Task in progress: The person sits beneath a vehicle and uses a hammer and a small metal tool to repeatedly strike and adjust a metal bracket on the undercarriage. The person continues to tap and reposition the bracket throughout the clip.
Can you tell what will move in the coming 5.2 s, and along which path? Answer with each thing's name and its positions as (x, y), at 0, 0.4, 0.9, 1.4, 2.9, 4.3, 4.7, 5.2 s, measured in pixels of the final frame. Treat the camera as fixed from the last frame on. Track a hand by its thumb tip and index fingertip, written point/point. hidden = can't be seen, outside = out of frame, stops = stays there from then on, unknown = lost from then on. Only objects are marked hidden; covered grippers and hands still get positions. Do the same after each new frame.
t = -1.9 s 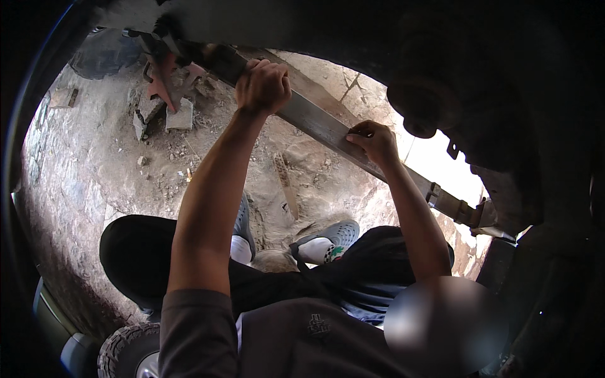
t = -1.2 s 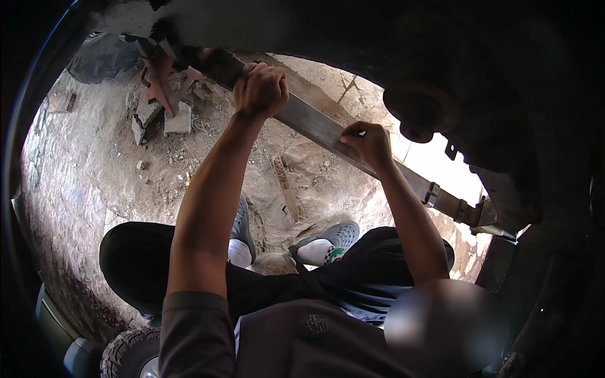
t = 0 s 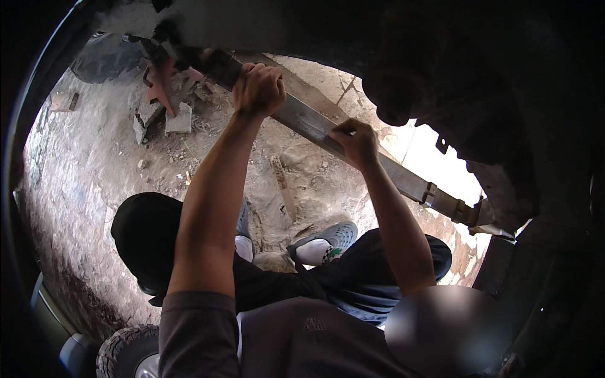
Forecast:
small reddish-brown sandpaper piece: (338, 135) (307, 113) (336, 131) (349, 136) (352, 136) (347, 127) (322, 113) (318, 112)
right hand: (331, 135)/(335, 132) (301, 114)/(306, 110) (329, 132)/(333, 128) (343, 135)/(347, 131) (344, 134)/(348, 130) (338, 128)/(343, 123) (315, 112)/(320, 106) (312, 110)/(319, 105)

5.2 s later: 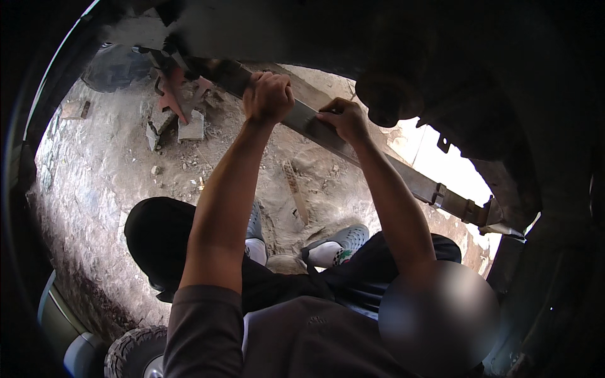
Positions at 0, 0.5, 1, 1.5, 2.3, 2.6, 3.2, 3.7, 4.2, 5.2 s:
small reddish-brown sandpaper piece: (325, 118) (358, 140) (337, 126) (317, 113) (326, 123) (359, 141) (350, 141) (328, 119) (323, 115) (345, 130)
right hand: (319, 116)/(325, 111) (349, 139)/(353, 133) (328, 128)/(333, 120) (312, 113)/(318, 108) (321, 124)/(326, 118) (352, 140)/(355, 134) (345, 140)/(350, 136) (322, 121)/(327, 115) (315, 116)/(320, 111) (338, 130)/(344, 124)

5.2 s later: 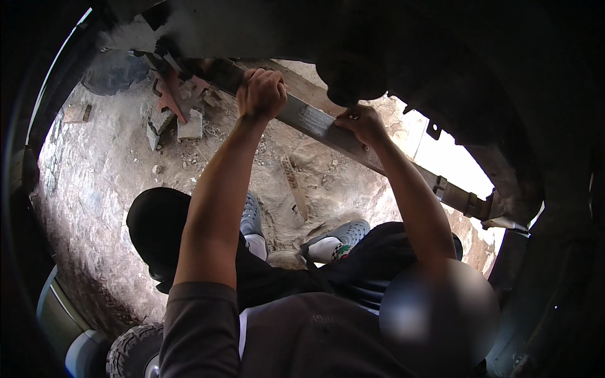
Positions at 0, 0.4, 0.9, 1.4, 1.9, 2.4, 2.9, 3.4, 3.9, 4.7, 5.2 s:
small reddish-brown sandpaper piece: (343, 123) (318, 104) (334, 118) (335, 118) (334, 86) (359, 143) (366, 167) (347, 153) (347, 151) (336, 146) (332, 148)
right hand: (336, 123)/(342, 117) (311, 104)/(316, 100) (325, 120)/(330, 113) (327, 120)/(332, 110) (327, 88)/(333, 85) (366, 137)/(356, 140) (359, 171)/(358, 165) (349, 159)/(345, 148) (350, 156)/(347, 152) (340, 152)/(336, 144) (335, 152)/(330, 146)

